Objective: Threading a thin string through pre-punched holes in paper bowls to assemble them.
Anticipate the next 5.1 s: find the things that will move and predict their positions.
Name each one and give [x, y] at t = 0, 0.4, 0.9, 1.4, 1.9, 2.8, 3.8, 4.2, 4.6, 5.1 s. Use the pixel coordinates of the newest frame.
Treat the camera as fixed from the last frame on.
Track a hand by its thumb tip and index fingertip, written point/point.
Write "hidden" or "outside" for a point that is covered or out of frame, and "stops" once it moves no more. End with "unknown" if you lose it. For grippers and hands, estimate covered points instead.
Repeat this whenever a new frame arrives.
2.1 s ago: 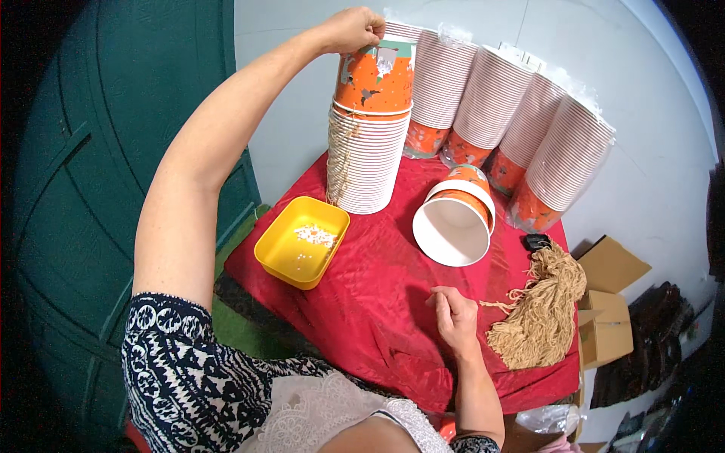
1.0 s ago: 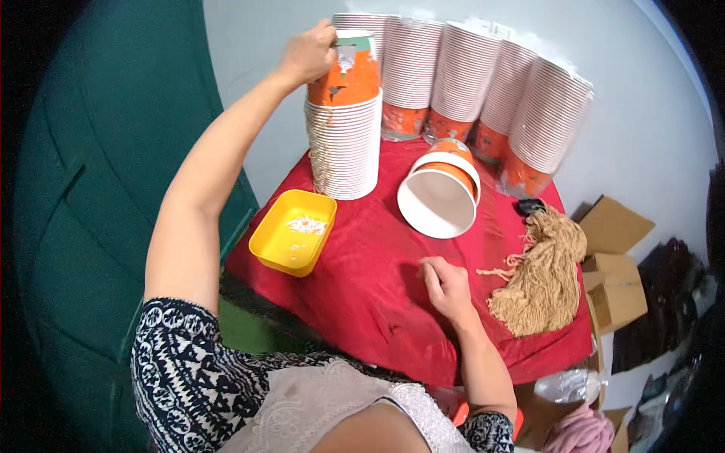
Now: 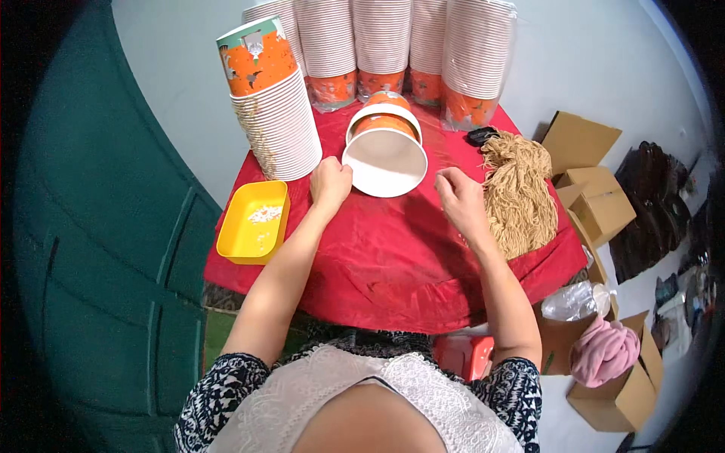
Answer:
orange paper bowl with white interior: [385, 155] [354, 177] stops
thin tan string: hidden hidden hidden hidden hidden hidden hidden hidden [478, 195] [415, 252]
left hand: [345, 167]/[339, 173] [312, 180]/[315, 194] [331, 280]/[328, 268] [328, 292]/[321, 280] [350, 203]/[348, 204] [331, 203]/[331, 189] stops
right hand: [440, 177]/[438, 176] [433, 242]/[437, 225] [389, 292]/[392, 255] [389, 297]/[393, 263] [476, 207]/[480, 203] [478, 185]/[476, 179] [478, 188]/[479, 190] [477, 187]/[478, 189] [464, 189]/[465, 185] [361, 295]/[363, 293]

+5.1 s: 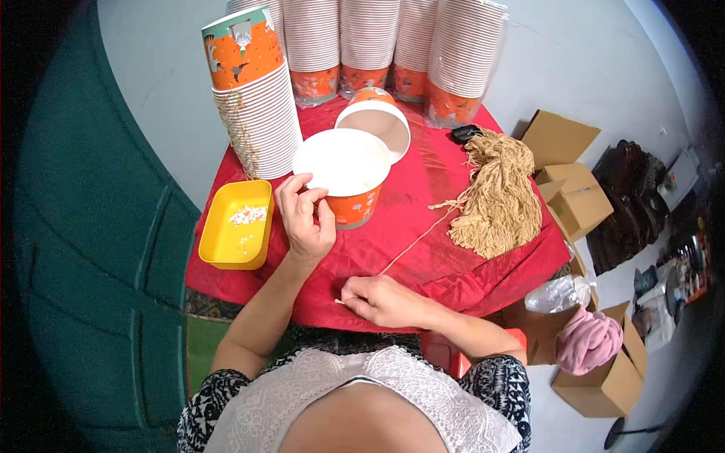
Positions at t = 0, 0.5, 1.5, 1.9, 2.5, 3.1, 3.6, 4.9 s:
orange paper bowl with white interior: [344, 178] [344, 178] [344, 178] [344, 178] [344, 178] [344, 178] [346, 173] [338, 200]
thin tan string: [406, 251] [428, 233] [406, 255] [412, 252] [413, 251] [424, 256] [434, 240] [433, 212]
left hand: [320, 201]/[322, 189] [358, 234]/[355, 255] [342, 279]/[337, 281] [347, 287]/[344, 284] [348, 290]/[346, 286] [341, 217]/[343, 204] [347, 193]/[353, 183] [295, 205]/[310, 203]
right hand: [353, 297]/[354, 296] [388, 252]/[387, 243] [360, 287]/[364, 286] [366, 289]/[368, 288] [366, 292]/[369, 288] [388, 276]/[389, 280] [406, 262]/[406, 264] [395, 214]/[391, 195]

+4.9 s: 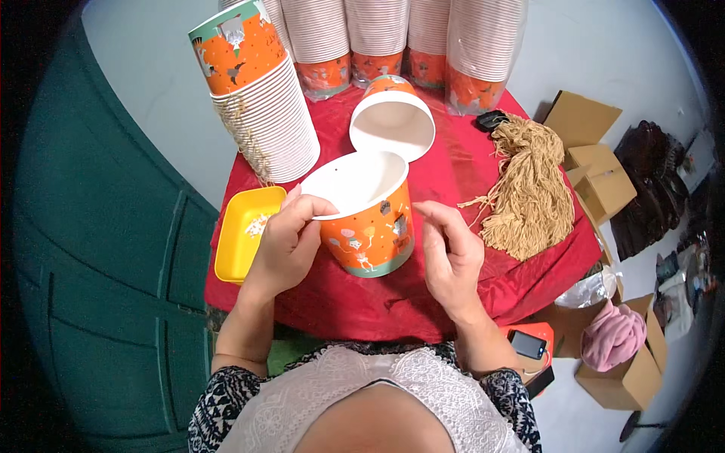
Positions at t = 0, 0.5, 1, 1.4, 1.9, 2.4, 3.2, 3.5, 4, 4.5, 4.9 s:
orange paper bowl with white interior: [360, 213] [364, 220] [373, 224] [371, 225] [378, 222] [371, 226] [393, 195] stops
thin tan string: [467, 224] [464, 230] [465, 238] [455, 249] [461, 248] [459, 258] [458, 234] [467, 226] [470, 236] [464, 252] [457, 261]
left hand: [313, 221]/[329, 218] [326, 234]/[344, 232] [335, 255]/[356, 252] [366, 270]/[375, 260] [395, 292]/[400, 287] [401, 292]/[393, 290] [238, 218]/[235, 222] [231, 217]/[234, 203] [401, 299]/[397, 269] [396, 292]/[395, 301] [377, 280]/[375, 299]
right hand: [425, 226]/[420, 206] [398, 239]/[397, 212] [404, 252]/[409, 234] [407, 273]/[415, 261] [410, 285]/[421, 279] [404, 290]/[414, 284] [410, 233]/[416, 218] [436, 233]/[434, 211] [449, 246]/[441, 227] [420, 272]/[420, 259] [394, 288]/[396, 279]

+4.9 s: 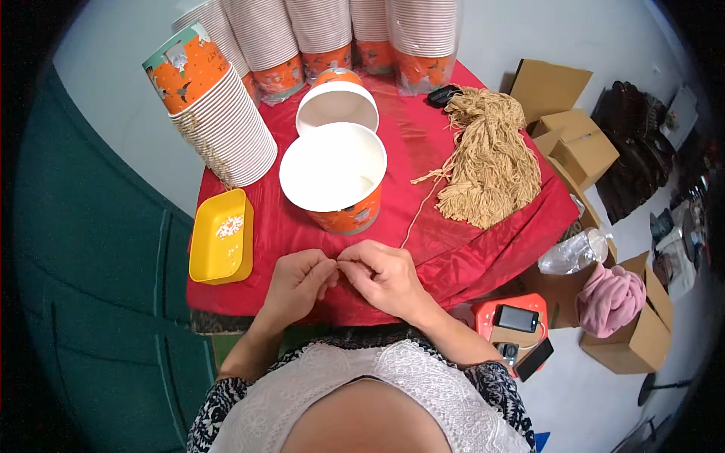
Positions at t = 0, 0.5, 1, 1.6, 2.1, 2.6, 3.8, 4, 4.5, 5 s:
orange paper bowl with white interior: [335, 178] [335, 178] [336, 186] [338, 188] [337, 188] [337, 187] [313, 166] [309, 172] [308, 174] [305, 161]
thin tan string: [408, 234] [410, 227] [413, 220] [410, 223] [409, 222] [409, 223] [416, 201] stops
left hand: [330, 262]/[331, 281] [299, 225]/[296, 231] [326, 221]/[326, 216] [312, 196]/[317, 189] [341, 206]/[353, 196] [350, 221]/[357, 220] [333, 192]/[327, 201] [324, 182]/[319, 192] [329, 198]/[343, 198] [333, 198]/[331, 202]
right hand: [345, 267]/[346, 259] [362, 251]/[367, 253] [372, 237]/[379, 242] [367, 235]/[376, 242] [366, 232]/[374, 239] [362, 227]/[369, 231] [361, 198]/[356, 219] [349, 188]/[348, 209] [347, 185]/[344, 205] [350, 184]/[353, 205]

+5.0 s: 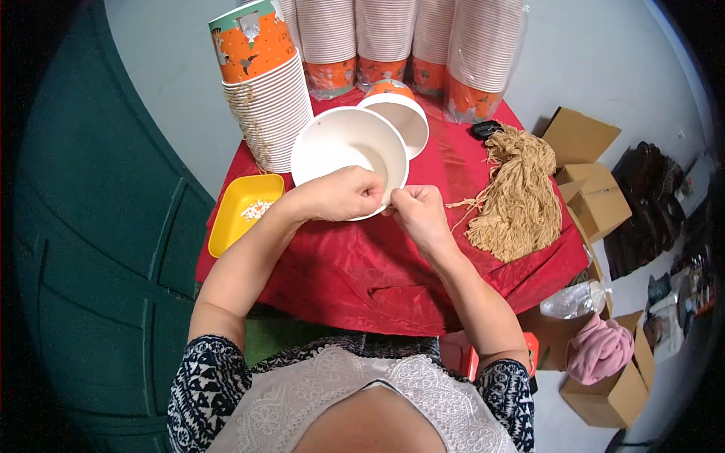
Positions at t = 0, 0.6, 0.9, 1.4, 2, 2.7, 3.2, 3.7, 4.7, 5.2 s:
orange paper bowl with white interior: [350, 164] [336, 170] [335, 180] stops
left hand: [373, 206]/[370, 209] [362, 200]/[360, 203] [364, 208]/[360, 206] [357, 216]/[359, 212] [361, 209]/[359, 212] [364, 212]/[360, 215] [362, 207]/[361, 213] [363, 208]/[362, 212] [364, 208]/[364, 208] [371, 213]/[375, 207]
right hand: [391, 196]/[390, 216] [376, 192]/[379, 209] [380, 202]/[382, 210] [381, 203]/[384, 211] [382, 203]/[386, 211] [382, 205]/[386, 211] [382, 205]/[386, 211] [383, 205]/[389, 211] [377, 211]/[379, 211] [377, 207]/[375, 209]

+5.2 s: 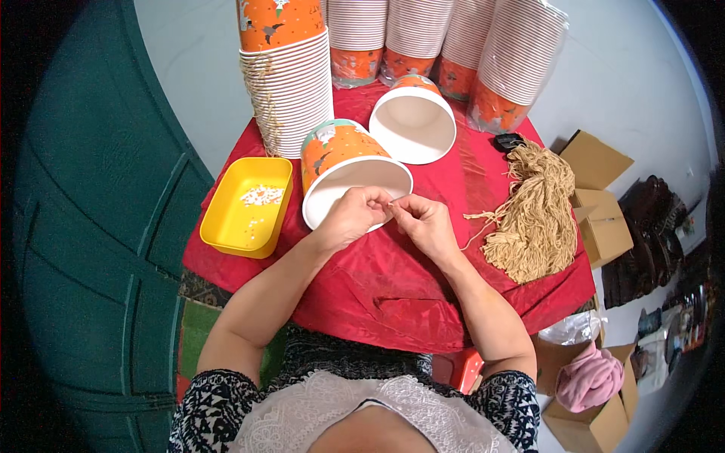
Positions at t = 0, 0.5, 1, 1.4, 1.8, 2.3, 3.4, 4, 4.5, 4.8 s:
thin tan string: [462, 249] [466, 241] [439, 223] [438, 225] [440, 240] [440, 241] [446, 232] [443, 234] stops
left hand: [385, 213]/[389, 208] [383, 203]/[384, 205] [378, 204]/[378, 204] [377, 203]/[379, 205] [377, 201]/[378, 202] [408, 221]/[407, 197] [390, 209]/[386, 209] [384, 205]/[398, 180] [405, 215]/[411, 197] [400, 217]/[397, 212]
right hand: [394, 208]/[391, 210] [413, 202]/[412, 205] [410, 216]/[406, 216] [415, 218]/[411, 218] [414, 208]/[413, 214] [414, 209]/[409, 213] [429, 199]/[427, 206] [424, 204]/[425, 213] [416, 210]/[415, 216] [415, 208]/[415, 214]

